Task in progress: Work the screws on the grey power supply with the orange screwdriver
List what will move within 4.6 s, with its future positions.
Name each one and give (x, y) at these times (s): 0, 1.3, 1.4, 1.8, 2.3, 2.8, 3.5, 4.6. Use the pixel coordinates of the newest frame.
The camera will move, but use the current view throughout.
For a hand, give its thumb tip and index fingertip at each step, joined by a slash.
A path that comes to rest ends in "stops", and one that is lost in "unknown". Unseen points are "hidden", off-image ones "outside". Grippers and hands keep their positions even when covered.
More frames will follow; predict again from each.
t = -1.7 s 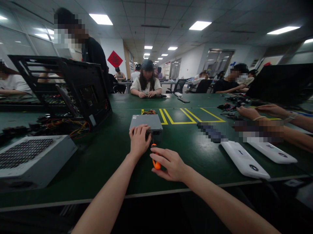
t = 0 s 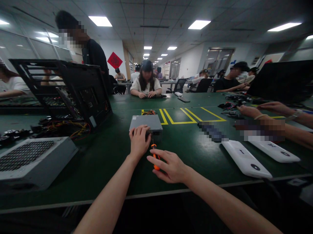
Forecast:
right hand: (155, 171)/(150, 160) (153, 168)/(150, 159) (154, 166)/(157, 156) (155, 168)/(152, 157) (153, 173)/(149, 160) (153, 173)/(153, 159) (154, 172)/(150, 158) (153, 175)/(155, 160)

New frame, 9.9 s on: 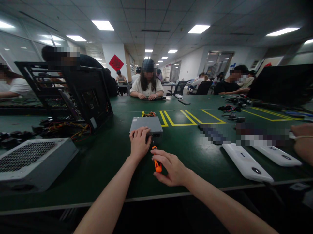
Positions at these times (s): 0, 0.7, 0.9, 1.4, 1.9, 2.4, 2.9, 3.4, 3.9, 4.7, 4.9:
orange and black screwdriver: (156, 158) (158, 159) (156, 159) (156, 159) (170, 151) (170, 151) (173, 151) (170, 156) (163, 167) (160, 165) (160, 164)
left hand: (150, 136)/(151, 130) (150, 137)/(151, 130) (150, 137)/(151, 130) (150, 137)/(151, 130) (150, 137)/(151, 130) (149, 138)/(151, 130) (153, 149)/(155, 148) (151, 138)/(151, 138) (146, 135)/(147, 136) stops
right hand: (154, 175)/(152, 159) (153, 175)/(157, 162) (154, 173)/(153, 160) (154, 176)/(150, 163) (167, 156)/(169, 151) (169, 156)/(168, 152) (170, 155)/(170, 152) (168, 162)/(167, 159) (161, 174)/(158, 173) stops

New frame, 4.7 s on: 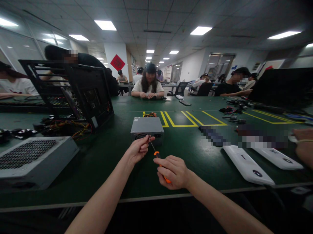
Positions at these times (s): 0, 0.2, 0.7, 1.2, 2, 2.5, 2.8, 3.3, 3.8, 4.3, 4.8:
orange and black screwdriver: (161, 165) (161, 165) (160, 165) (160, 166) (167, 162) (169, 160) (168, 159) (167, 157) (161, 157) (165, 158) (168, 160)
left hand: (148, 136)/(150, 138) (148, 136)/(149, 138) (148, 135)/(149, 138) (149, 136)/(150, 140) (153, 140)/(154, 141) (153, 141)/(155, 142) (153, 141)/(155, 142) (152, 139)/(152, 140) (150, 140)/(154, 131) (149, 139)/(153, 133) (149, 141)/(150, 134)
right hand: (160, 174)/(157, 172) (160, 174)/(157, 173) (158, 174)/(155, 172) (157, 175)/(155, 172) (165, 167)/(162, 167) (166, 164)/(164, 164) (165, 163)/(164, 163) (164, 167)/(159, 158) (159, 170)/(157, 158) (163, 172)/(160, 161) (166, 174)/(160, 165)

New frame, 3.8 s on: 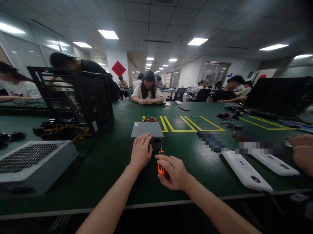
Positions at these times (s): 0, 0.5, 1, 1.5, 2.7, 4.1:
orange and black screwdriver: (161, 162) (165, 163) (168, 165) (157, 167) (175, 174) (165, 162)
right hand: (160, 175)/(157, 163) (163, 177)/(160, 166) (166, 180)/(160, 170) (153, 184)/(153, 171) (172, 177)/(170, 173) (165, 180)/(163, 165)

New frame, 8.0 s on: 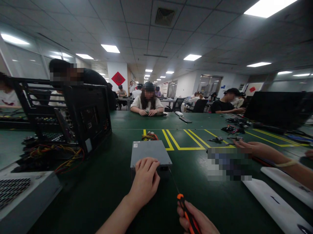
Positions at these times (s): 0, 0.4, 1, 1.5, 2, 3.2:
orange and black screwdriver: (188, 214) (189, 218) (187, 205) (178, 213) (181, 214) (186, 216)
left hand: (155, 171)/(162, 165) (162, 178)/(167, 169) (175, 188)/(182, 183) (157, 170)/(161, 159) stops
right hand: (181, 198)/(177, 206) (184, 202)/(180, 207) outside/(182, 233) outside outside/(173, 230) outside/(181, 220)

